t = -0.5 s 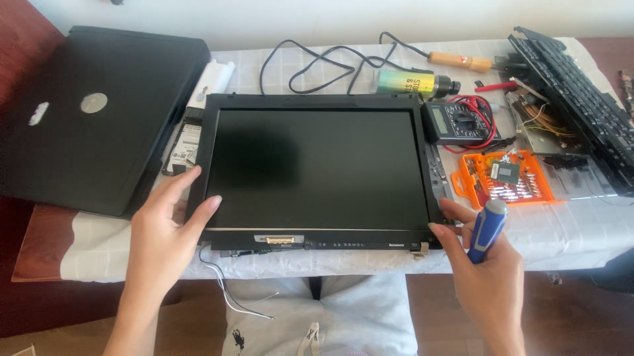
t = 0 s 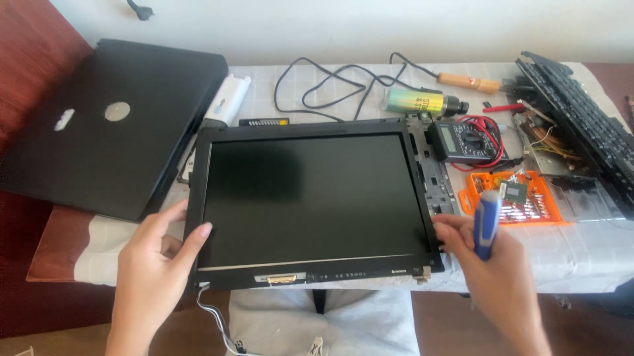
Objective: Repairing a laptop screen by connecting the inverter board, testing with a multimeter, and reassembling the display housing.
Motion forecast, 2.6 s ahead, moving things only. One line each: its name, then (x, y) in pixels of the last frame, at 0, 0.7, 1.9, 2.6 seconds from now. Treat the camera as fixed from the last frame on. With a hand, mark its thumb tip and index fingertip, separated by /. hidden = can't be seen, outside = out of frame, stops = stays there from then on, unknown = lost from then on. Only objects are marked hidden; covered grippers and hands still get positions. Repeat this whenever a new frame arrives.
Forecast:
blue and grey screwdriver: (485, 224) (422, 98) (427, 97) (420, 106)
left hand: (205, 229)/(190, 201) (233, 137)/(235, 127) (217, 109)/(223, 106) (222, 118)/(229, 115)
right hand: (445, 230)/(462, 259) (401, 124)/(423, 128) (407, 116)/(419, 129) (410, 120)/(405, 120)

